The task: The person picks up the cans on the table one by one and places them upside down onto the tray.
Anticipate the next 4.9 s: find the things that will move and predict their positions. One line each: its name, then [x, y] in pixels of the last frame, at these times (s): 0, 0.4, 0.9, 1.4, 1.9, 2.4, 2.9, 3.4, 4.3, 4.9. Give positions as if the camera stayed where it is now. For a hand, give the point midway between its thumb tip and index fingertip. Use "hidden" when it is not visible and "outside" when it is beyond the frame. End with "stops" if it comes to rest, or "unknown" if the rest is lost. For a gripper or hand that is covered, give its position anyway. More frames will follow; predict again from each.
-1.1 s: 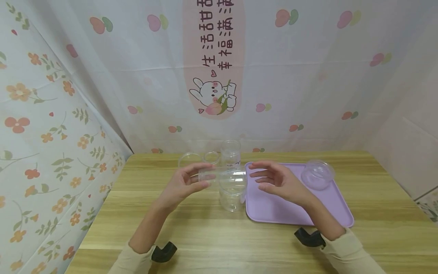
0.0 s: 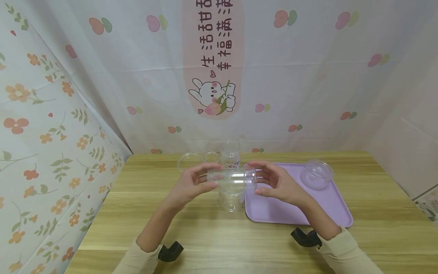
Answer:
slim clear plastic can: [231, 178] [236, 178] [240, 178] [242, 177] [247, 176] [251, 176] [256, 176] [263, 176] [275, 176] [286, 176]
left hand: [221, 177] [226, 177] [230, 179] [230, 178] [233, 179] [239, 180] stops
right hand: [254, 179] [255, 179] [255, 179] [257, 179] [263, 177] [267, 177] [271, 177] [277, 177] [291, 175] [303, 174]

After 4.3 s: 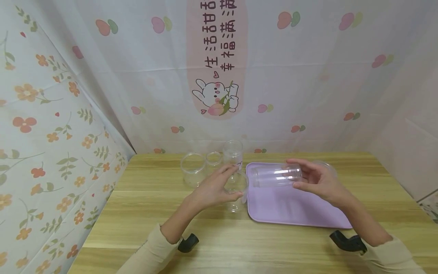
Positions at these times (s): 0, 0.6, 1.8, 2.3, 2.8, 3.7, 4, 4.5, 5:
slim clear plastic can: [277, 176] [288, 177] [317, 194] [330, 194] [335, 194] stops
right hand: [294, 175] [306, 175] [330, 186] [337, 188] [337, 190] [334, 189] [336, 185] [338, 180] [330, 176]

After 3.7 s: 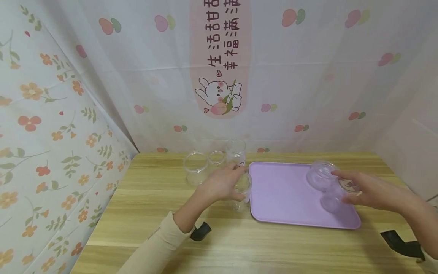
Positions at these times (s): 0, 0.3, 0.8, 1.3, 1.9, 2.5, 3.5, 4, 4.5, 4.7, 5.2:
wide clear plastic can: [237, 191] [237, 191] [237, 190] [237, 190] [235, 189] [229, 191] [216, 191] [218, 186] [221, 186] [222, 185] [224, 184]
left hand: [249, 184] [248, 184] [248, 184] [247, 185] [245, 186] [233, 185] [210, 183] [210, 180] [214, 179] stops
right hand: [339, 189] [340, 186] [342, 180] [334, 176] [329, 176] [329, 177] [321, 177] [315, 177] [308, 178] [306, 178] [301, 179]

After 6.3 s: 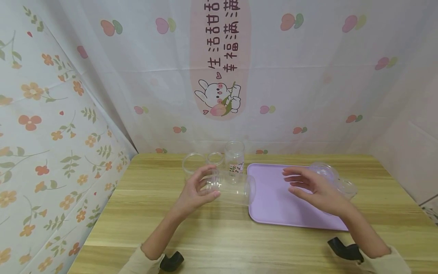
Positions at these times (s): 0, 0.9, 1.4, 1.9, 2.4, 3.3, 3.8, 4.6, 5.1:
wide clear plastic can: [229, 187] [233, 188] [232, 189] [232, 188] [232, 187] [237, 187] [239, 185] [243, 183] [246, 183]
left hand: [220, 180] [223, 181] [222, 181] [221, 181] [221, 180] [224, 179] [225, 178] [229, 176] [231, 176]
right hand: [290, 182] [285, 183] [284, 183] [282, 184] [282, 182] [278, 180] [273, 179] [268, 180] [267, 182]

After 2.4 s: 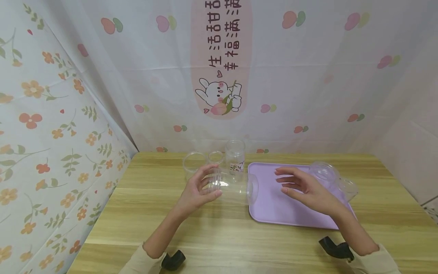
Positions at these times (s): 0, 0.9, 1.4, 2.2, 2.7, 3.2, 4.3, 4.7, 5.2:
wide clear plastic can: [233, 186] [238, 186] [239, 184] [244, 182] [247, 182] [248, 182] [245, 187] stops
left hand: [222, 179] [225, 178] [225, 177] [229, 175] [232, 175] [234, 176] [231, 183] stops
right hand: [282, 181] [279, 179] [274, 178] [269, 179] [268, 181] [264, 182] [263, 186] stops

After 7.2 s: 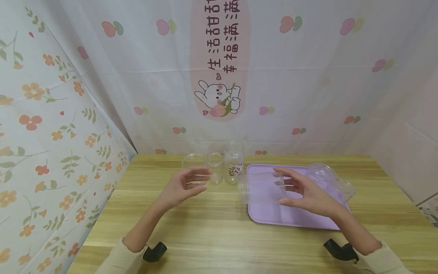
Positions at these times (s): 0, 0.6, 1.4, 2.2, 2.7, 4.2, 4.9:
wide clear plastic can: [262, 189] [264, 189] [267, 188] [270, 189] [271, 189] [283, 184] [287, 175]
left hand: [209, 180] [202, 174] [197, 170] [194, 163] [198, 158] [201, 162] [200, 162]
right hand: [280, 186] [282, 185] [284, 184] [285, 185] [285, 186] [289, 177] [292, 169]

